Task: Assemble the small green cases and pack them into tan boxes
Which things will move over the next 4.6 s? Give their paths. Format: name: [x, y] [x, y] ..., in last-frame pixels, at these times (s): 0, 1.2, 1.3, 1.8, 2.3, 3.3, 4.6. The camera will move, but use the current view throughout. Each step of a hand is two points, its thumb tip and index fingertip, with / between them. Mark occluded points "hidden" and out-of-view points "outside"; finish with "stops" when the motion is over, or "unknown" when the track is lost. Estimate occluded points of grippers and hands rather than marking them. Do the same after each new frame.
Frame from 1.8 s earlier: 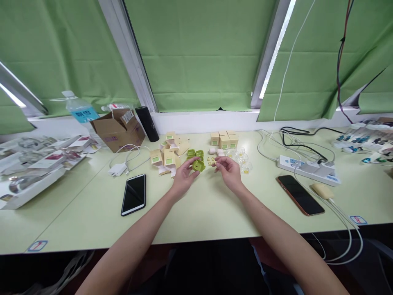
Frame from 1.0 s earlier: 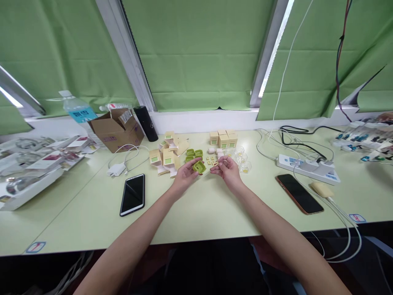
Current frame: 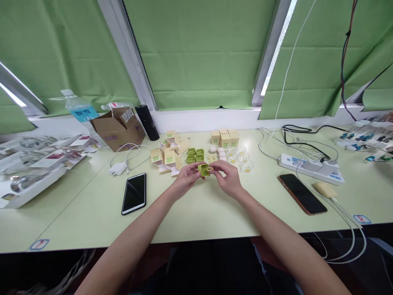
left hand: [202, 174]/[206, 164] [207, 180]/[210, 172] [206, 179]/[210, 171] [202, 172]/[205, 164] [205, 169]/[202, 169] [200, 167]/[204, 164] [200, 172]/[207, 165]
right hand: [210, 169]/[207, 168] [209, 174]/[208, 180] [209, 174]/[207, 179] [208, 177]/[208, 168] [209, 172]/[209, 161] [208, 174]/[207, 163] [207, 175]/[199, 172]

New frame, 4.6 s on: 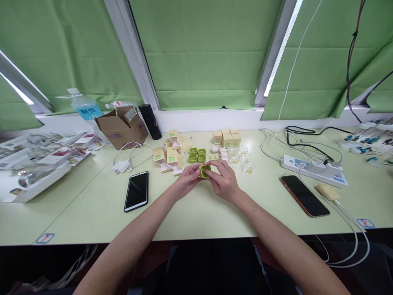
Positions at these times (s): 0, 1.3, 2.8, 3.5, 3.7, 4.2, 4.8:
small green case: [205, 171] [198, 163] [199, 164] [205, 167] stops
left hand: [202, 171]/[209, 165] [194, 162]/[198, 163] [198, 164]/[200, 161] [207, 168]/[203, 162] [207, 170]/[204, 163] [210, 173]/[208, 161] [209, 173]/[207, 159]
right hand: [209, 175]/[200, 171] [218, 168]/[215, 163] [212, 165]/[213, 161] [209, 168]/[207, 168] stops

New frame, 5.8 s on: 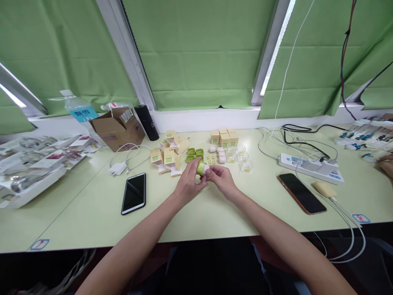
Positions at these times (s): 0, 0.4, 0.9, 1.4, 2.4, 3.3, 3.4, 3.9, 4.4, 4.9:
left hand: [202, 174]/[202, 158] [204, 175]/[204, 158] [203, 175]/[203, 159] [206, 171]/[209, 164] [207, 171]/[208, 162] [207, 173]/[209, 161] [209, 176]/[210, 162] [208, 174]/[210, 167] [208, 173]/[210, 167] [205, 175]/[209, 164]
right hand: [205, 170]/[202, 171] [206, 170]/[203, 171] [203, 172]/[202, 171] [207, 175]/[201, 168] [208, 175]/[201, 164] [209, 173]/[201, 163] [209, 173]/[201, 162] [208, 175]/[201, 164] [208, 175]/[202, 164] [207, 172]/[207, 159]

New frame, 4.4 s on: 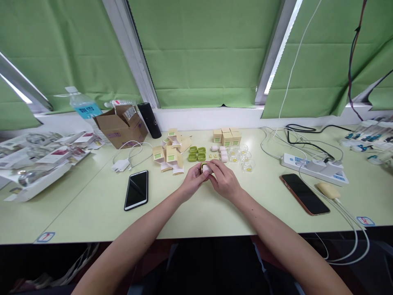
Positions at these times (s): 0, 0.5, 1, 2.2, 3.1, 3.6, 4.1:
small green case: [204, 168] [207, 165] [200, 161] [196, 159] [200, 162] [204, 166] [208, 163]
pale pink rounded insert: [206, 169] [208, 167] [204, 161] [201, 158] [205, 162] [209, 165] hidden
clear plastic cover with yellow sticker: [248, 166] [248, 166] [248, 166] [225, 156] [214, 163] stops
left hand: [210, 172]/[212, 166] [208, 173]/[211, 162] [203, 168]/[201, 156] [201, 166]/[193, 155] [205, 168]/[198, 157] [207, 172]/[203, 160] [207, 170]/[204, 158]
right hand: [210, 173]/[204, 163] [209, 171]/[210, 158] [216, 166]/[216, 156] [225, 157]/[231, 158] [213, 172]/[211, 159] [211, 175]/[209, 162] [215, 170]/[212, 161]

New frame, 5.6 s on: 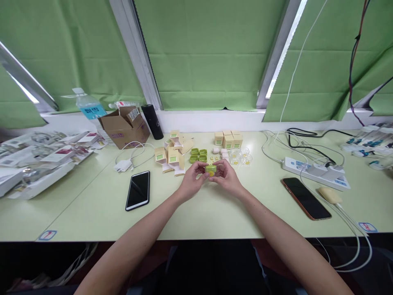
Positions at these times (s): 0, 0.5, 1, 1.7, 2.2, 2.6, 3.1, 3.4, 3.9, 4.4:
clear plastic cover with yellow sticker: [211, 174] [211, 179] stops
small tan box with green label: [175, 136] [175, 136] [175, 136] [184, 113] [231, 147] [224, 154] [212, 158] stops
left hand: [210, 173]/[208, 167] [195, 166]/[195, 158] [184, 158]/[184, 159] [186, 156]/[191, 140] [211, 180]/[219, 176] [205, 173]/[210, 162] [208, 170]/[209, 162] [207, 169]/[209, 162] [206, 175]/[212, 161] [211, 177]/[210, 159]
right hand: [207, 178]/[214, 166] [210, 182]/[212, 171] [211, 187]/[210, 164] [219, 167]/[220, 155] [232, 156]/[233, 143] [228, 164]/[225, 153] [218, 173]/[211, 157] [214, 172]/[211, 158] [216, 168]/[214, 157] [215, 168]/[214, 157]

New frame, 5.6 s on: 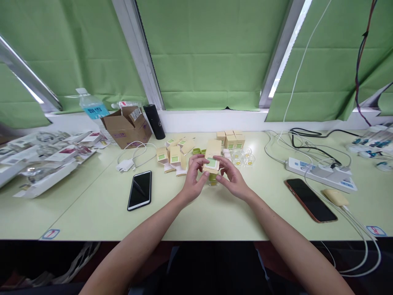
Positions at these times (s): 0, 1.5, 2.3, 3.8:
small green case: [212, 179] [212, 179] [225, 164] [220, 169]
clear plastic cover with yellow sticker: [212, 184] hidden [222, 169] hidden
small tan box with green label: [212, 161] [207, 159] [207, 167] [214, 178]
left hand: [209, 171]/[208, 164] [211, 170]/[200, 158] [206, 172]/[202, 156] [209, 177]/[213, 165]
right hand: [214, 175]/[213, 158] [210, 185]/[204, 165] [223, 169]/[223, 162] [219, 176]/[218, 163]

